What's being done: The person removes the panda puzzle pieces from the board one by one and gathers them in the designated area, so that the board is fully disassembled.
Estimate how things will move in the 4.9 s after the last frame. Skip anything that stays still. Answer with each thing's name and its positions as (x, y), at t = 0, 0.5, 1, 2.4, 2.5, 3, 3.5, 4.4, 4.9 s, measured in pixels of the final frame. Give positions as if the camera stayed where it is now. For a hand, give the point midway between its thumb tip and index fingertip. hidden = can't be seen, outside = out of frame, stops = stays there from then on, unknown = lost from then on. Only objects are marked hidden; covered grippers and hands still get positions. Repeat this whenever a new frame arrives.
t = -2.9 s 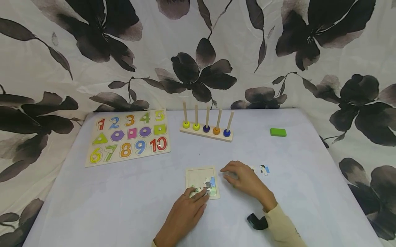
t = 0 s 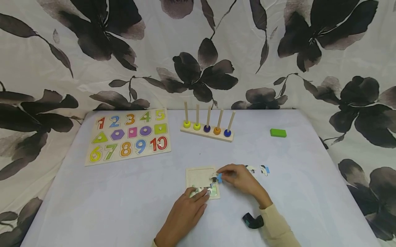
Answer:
panda puzzle piece with blue edge: (216, 178) (255, 175) (269, 183) stops
left hand: (203, 199) (203, 199) (203, 199) (200, 210) (201, 212) (203, 210) (202, 208) (208, 212) (208, 211)
right hand: (214, 174) (250, 170) (265, 178) (204, 184) (203, 184) (193, 180) stops

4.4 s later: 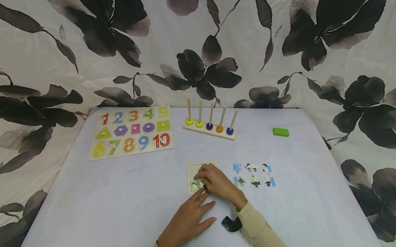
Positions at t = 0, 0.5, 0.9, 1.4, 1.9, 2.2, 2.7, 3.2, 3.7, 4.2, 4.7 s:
green corner puzzle piece with panda foot: (196, 185) (196, 185) (195, 186) (196, 185) (195, 185) (196, 185) (196, 185) (195, 185) (197, 182) (218, 181) (243, 201)
right hand: (193, 178) (193, 178) (194, 177) (191, 181) (190, 183) (190, 183) (190, 181) (190, 181) (192, 178) (215, 177) (238, 195)

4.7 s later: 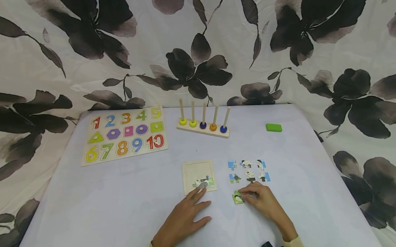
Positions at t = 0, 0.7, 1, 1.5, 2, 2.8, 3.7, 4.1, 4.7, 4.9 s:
right hand: (233, 193) (234, 192) (223, 185) (201, 179) (196, 180) stops

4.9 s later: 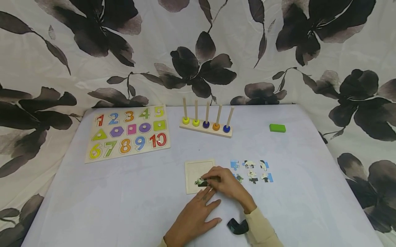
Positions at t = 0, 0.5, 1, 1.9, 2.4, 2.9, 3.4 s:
puzzle piece with black panda body: (202, 182) (230, 178) (257, 193) stops
right hand: (199, 179) (226, 171) (254, 186) (222, 179) (206, 176) stops

